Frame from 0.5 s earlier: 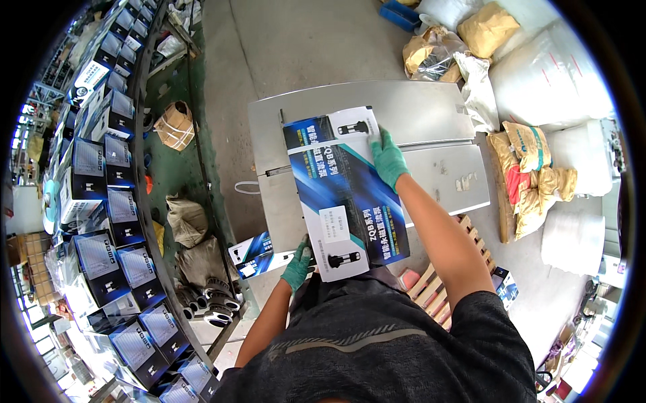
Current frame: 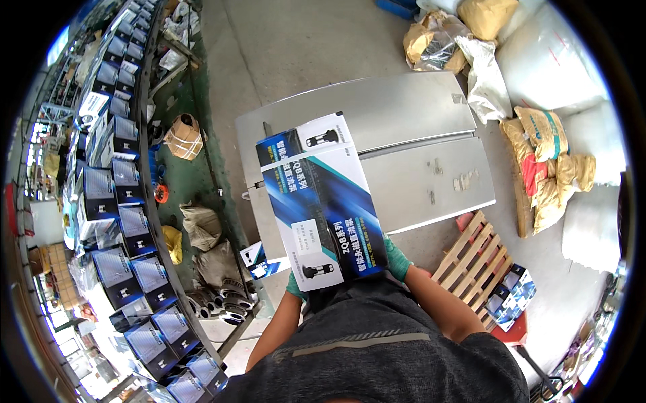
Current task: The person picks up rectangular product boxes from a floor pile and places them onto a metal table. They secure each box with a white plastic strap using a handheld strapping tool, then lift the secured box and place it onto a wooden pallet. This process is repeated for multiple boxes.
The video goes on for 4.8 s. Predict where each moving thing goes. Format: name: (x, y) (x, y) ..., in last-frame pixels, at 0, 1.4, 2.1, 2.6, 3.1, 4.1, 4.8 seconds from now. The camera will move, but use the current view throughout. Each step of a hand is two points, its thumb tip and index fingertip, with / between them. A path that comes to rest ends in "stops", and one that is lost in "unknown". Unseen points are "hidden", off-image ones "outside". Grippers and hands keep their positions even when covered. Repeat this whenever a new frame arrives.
blue and white product box: (321, 201) (314, 121) (355, 126) (308, 123) (312, 124) stops
white plastic strap: (416, 142) (409, 146) (332, 159) (232, 184) (217, 176) (248, 154) (295, 156)
left hand: (308, 250)/(318, 243) (281, 172)/(261, 156) (389, 154)/(409, 146) (201, 194)/(201, 183) (190, 199)/(196, 194) (253, 177)/(258, 173) (282, 181)/(284, 172)
right hand: (376, 231)/(361, 234) (467, 130)/(470, 133) (417, 28)/outside (342, 120)/(362, 101) (343, 127)/(368, 116) (343, 127)/(366, 118) (343, 128)/(364, 122)

